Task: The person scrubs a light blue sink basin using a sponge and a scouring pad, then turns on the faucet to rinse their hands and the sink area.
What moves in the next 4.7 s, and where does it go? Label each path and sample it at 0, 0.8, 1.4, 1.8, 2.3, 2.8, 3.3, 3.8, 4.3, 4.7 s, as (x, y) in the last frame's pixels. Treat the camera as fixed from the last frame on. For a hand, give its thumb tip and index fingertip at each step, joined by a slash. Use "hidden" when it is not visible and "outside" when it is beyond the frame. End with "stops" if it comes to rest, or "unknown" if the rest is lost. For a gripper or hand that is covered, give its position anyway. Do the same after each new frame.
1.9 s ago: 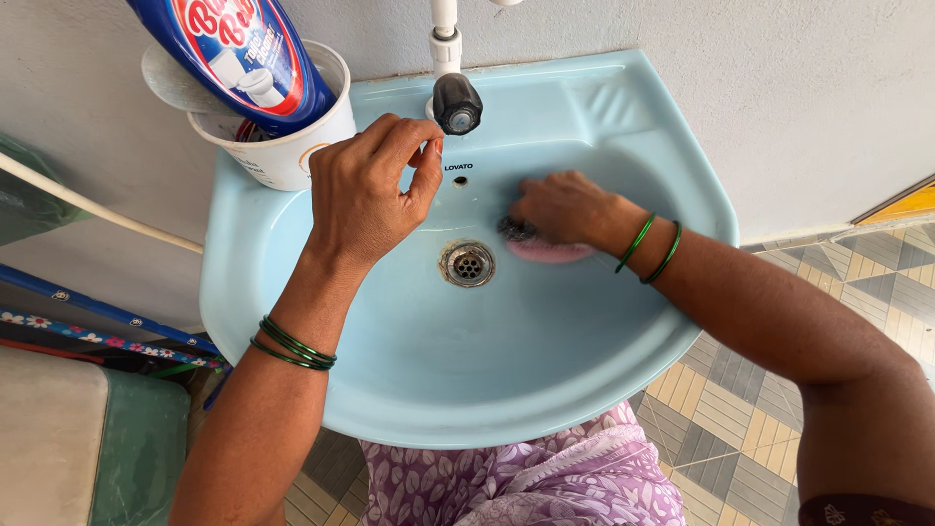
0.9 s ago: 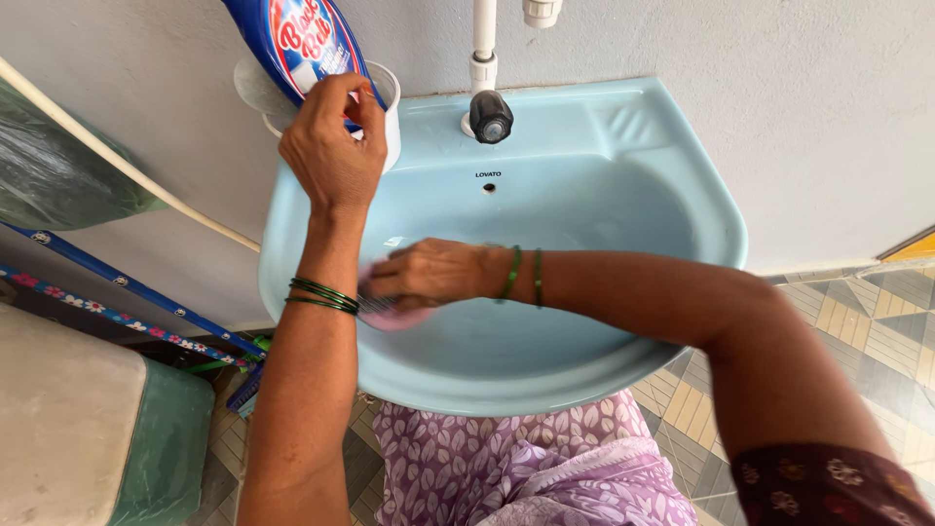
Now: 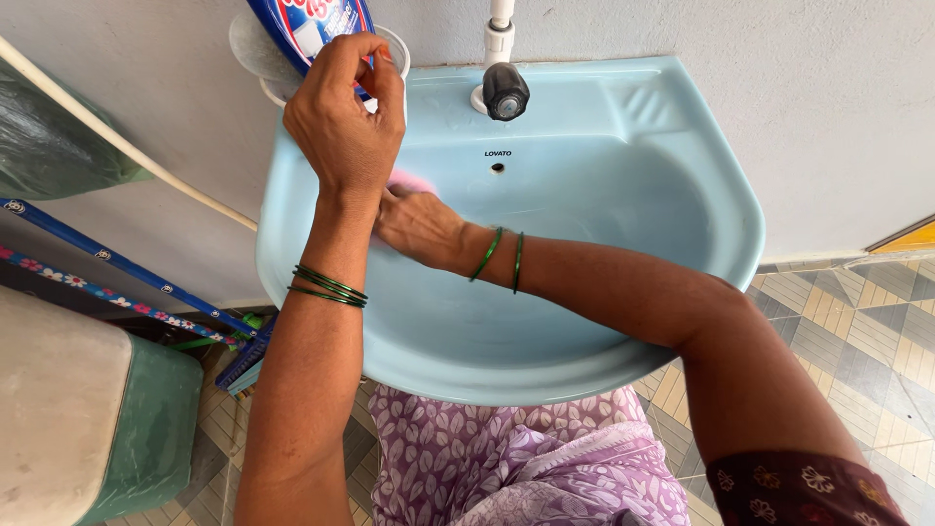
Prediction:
pink sponge with steel scouring pad: (408, 190) (437, 183) (419, 230) (565, 212) (460, 201) (577, 173) (535, 206) (522, 256) (543, 238) (515, 260)
left hand: (378, 51)/(378, 50) (376, 59)/(380, 56) (380, 65)/(384, 64) (389, 64)/(393, 67) (398, 68)/(398, 70) (396, 66)/(396, 69) (400, 72)/(400, 75) (405, 78)/(404, 79) (420, 92)/(418, 98) (430, 99)/(427, 107)
right hand: (390, 225)/(378, 211) (411, 210)/(394, 196) (416, 240)/(411, 229) (514, 243)/(503, 230) (428, 228)/(430, 221) (514, 194)/(502, 173) (479, 226)/(478, 225) (504, 234)/(508, 234) (520, 228)/(519, 225) (511, 248)/(512, 248)

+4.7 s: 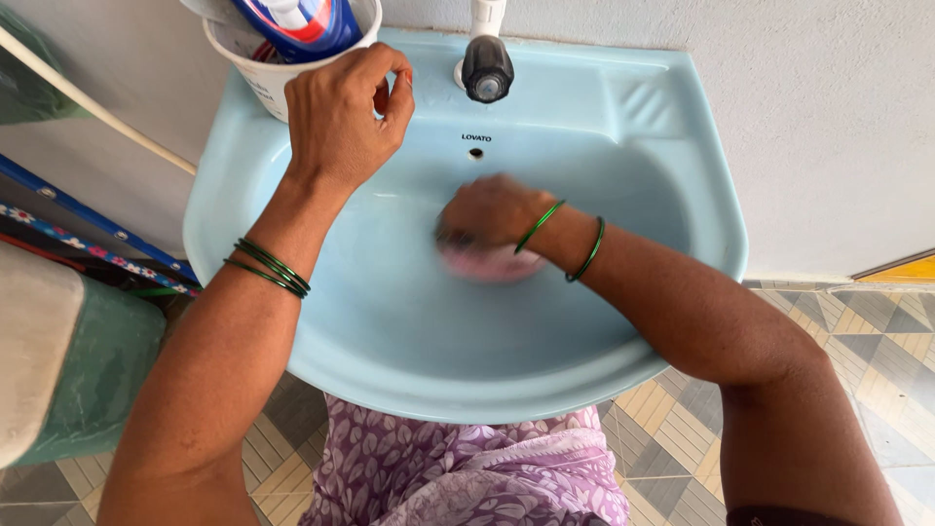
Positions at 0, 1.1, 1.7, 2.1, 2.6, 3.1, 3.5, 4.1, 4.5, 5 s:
pink sponge with steel scouring pad: (486, 257) (516, 258) (527, 289) (456, 322) (398, 304) (417, 278) (501, 262) (470, 245) (493, 306) (465, 312)
left hand: (403, 72)/(398, 80) (420, 87)/(415, 94) (419, 81)/(414, 90) (413, 81)/(405, 89) stops
right hand: (483, 244)/(485, 244) (487, 244)/(491, 241) (490, 284)/(492, 274) (450, 312)/(433, 293) (420, 295)/(395, 278) (421, 264)/(401, 253) (477, 256)/(477, 251) (468, 247)/(450, 233) (468, 299)/(459, 288) (467, 298)/(435, 286)

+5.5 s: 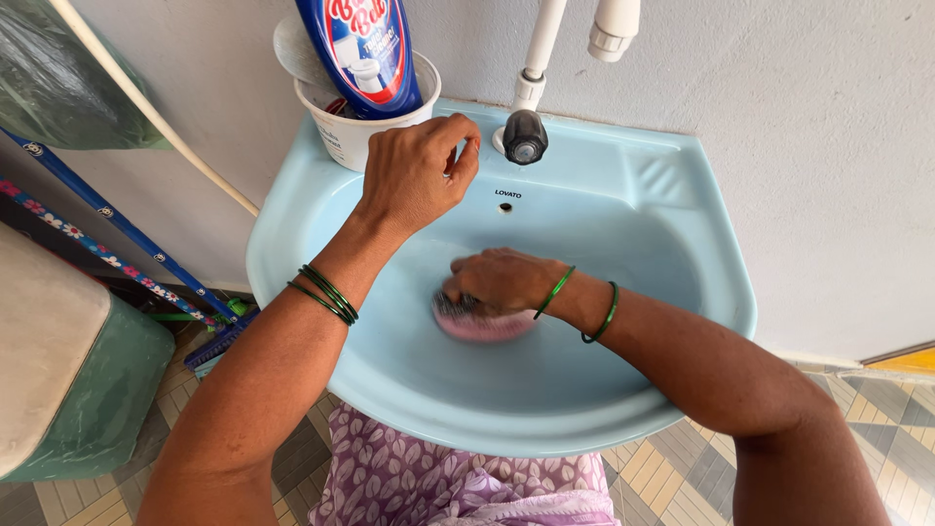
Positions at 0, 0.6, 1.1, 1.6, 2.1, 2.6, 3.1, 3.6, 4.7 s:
pink sponge with steel scouring pad: (482, 319) (485, 321) (480, 300) (502, 291) (532, 302) (527, 324) (499, 312) (512, 311) (509, 337)
right hand: (486, 299)/(467, 293) (484, 312)/(466, 302) (479, 290)/(463, 284) (487, 294)/(491, 287) (517, 292)/(514, 291) (510, 313)/(491, 307) (485, 300)/(472, 295) (493, 308)/(486, 299) (491, 334)/(482, 315)

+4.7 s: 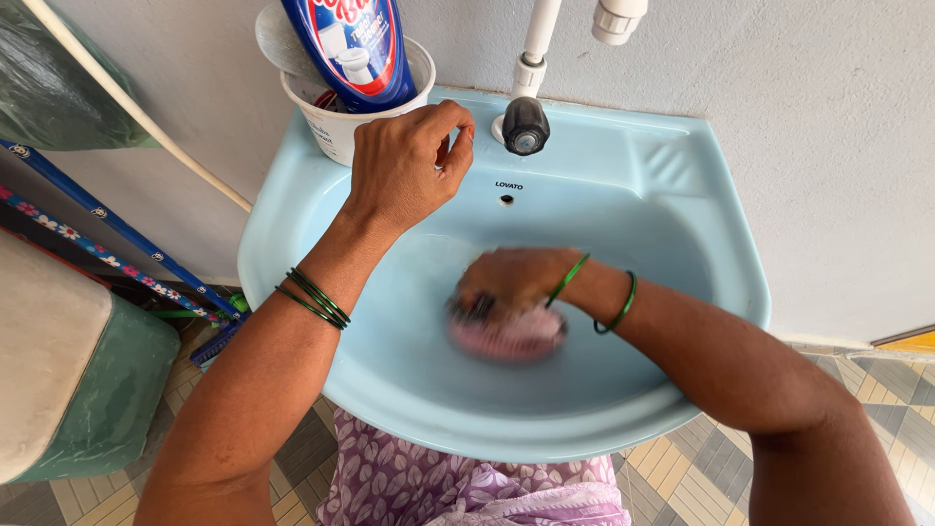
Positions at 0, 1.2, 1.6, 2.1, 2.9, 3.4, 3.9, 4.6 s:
pink sponge with steel scouring pad: (505, 332) (522, 292) (489, 350) (495, 346) (534, 280) (532, 278) (529, 278) (514, 300)
right hand: (487, 329)/(478, 310) (500, 290)/(506, 280) (479, 351)/(462, 328) (488, 330)/(471, 317) (505, 290)/(514, 285) (508, 278)/(513, 275) (509, 270)/(514, 269) (512, 286)/(501, 282)

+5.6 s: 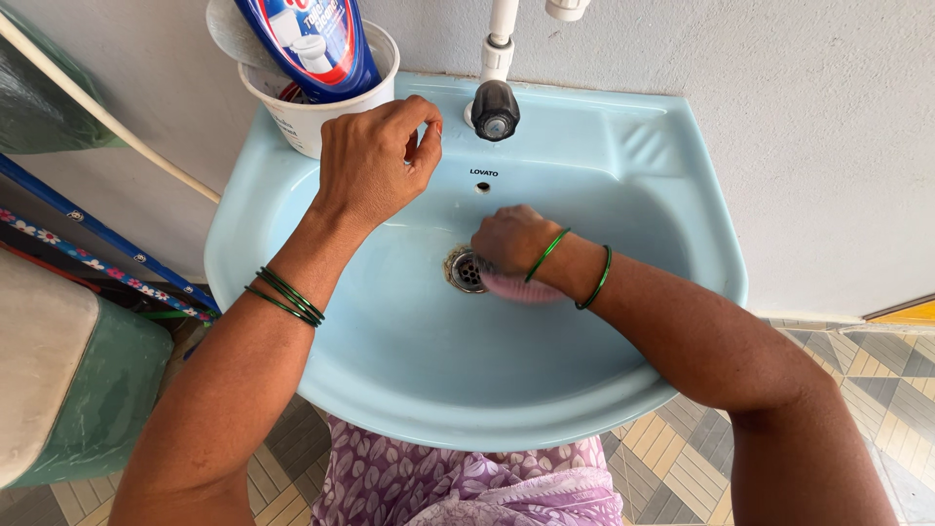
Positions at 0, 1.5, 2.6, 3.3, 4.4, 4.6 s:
pink sponge with steel scouring pad: (520, 283) (478, 282) (472, 309) (522, 278) (520, 280) (489, 328)
right hand: (504, 272)/(505, 268) (462, 284)/(475, 272) (462, 298)/(452, 285) (497, 275)/(500, 268) (502, 268)/(505, 266) (481, 327)/(458, 303)

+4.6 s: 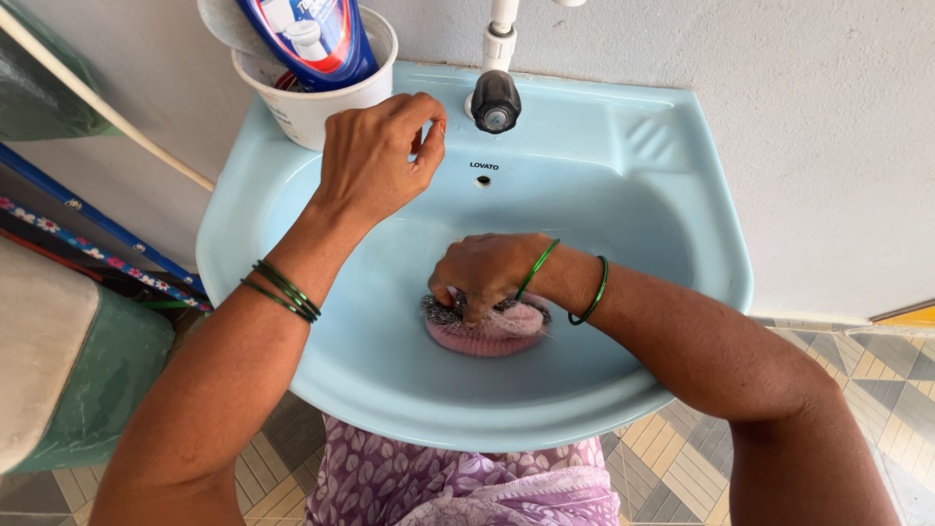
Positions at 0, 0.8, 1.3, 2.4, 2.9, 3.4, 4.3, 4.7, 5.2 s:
pink sponge with steel scouring pad: (485, 326) (558, 210) (573, 203) (535, 254) (446, 304) (374, 296) (436, 310) (485, 284) (450, 300)
black faucet knob: (495, 102) (495, 102) (497, 98) (489, 103) (489, 100) (476, 111) stops
left hand: (437, 124)/(433, 121) (464, 96)/(440, 72) (511, 111)/(477, 117) (516, 103)/(476, 98) (499, 105)/(455, 98) (464, 109)/(445, 105) (475, 120)/(459, 125) (476, 122)/(459, 126) (485, 130)/(469, 133)
right hand: (477, 324)/(454, 300) (554, 199)/(531, 189) (572, 187)/(569, 174) (530, 237)/(511, 222) (453, 305)/(427, 291) (391, 306)/(353, 287) (442, 314)/(419, 299) (470, 281)/(474, 273) (445, 298)/(422, 285)

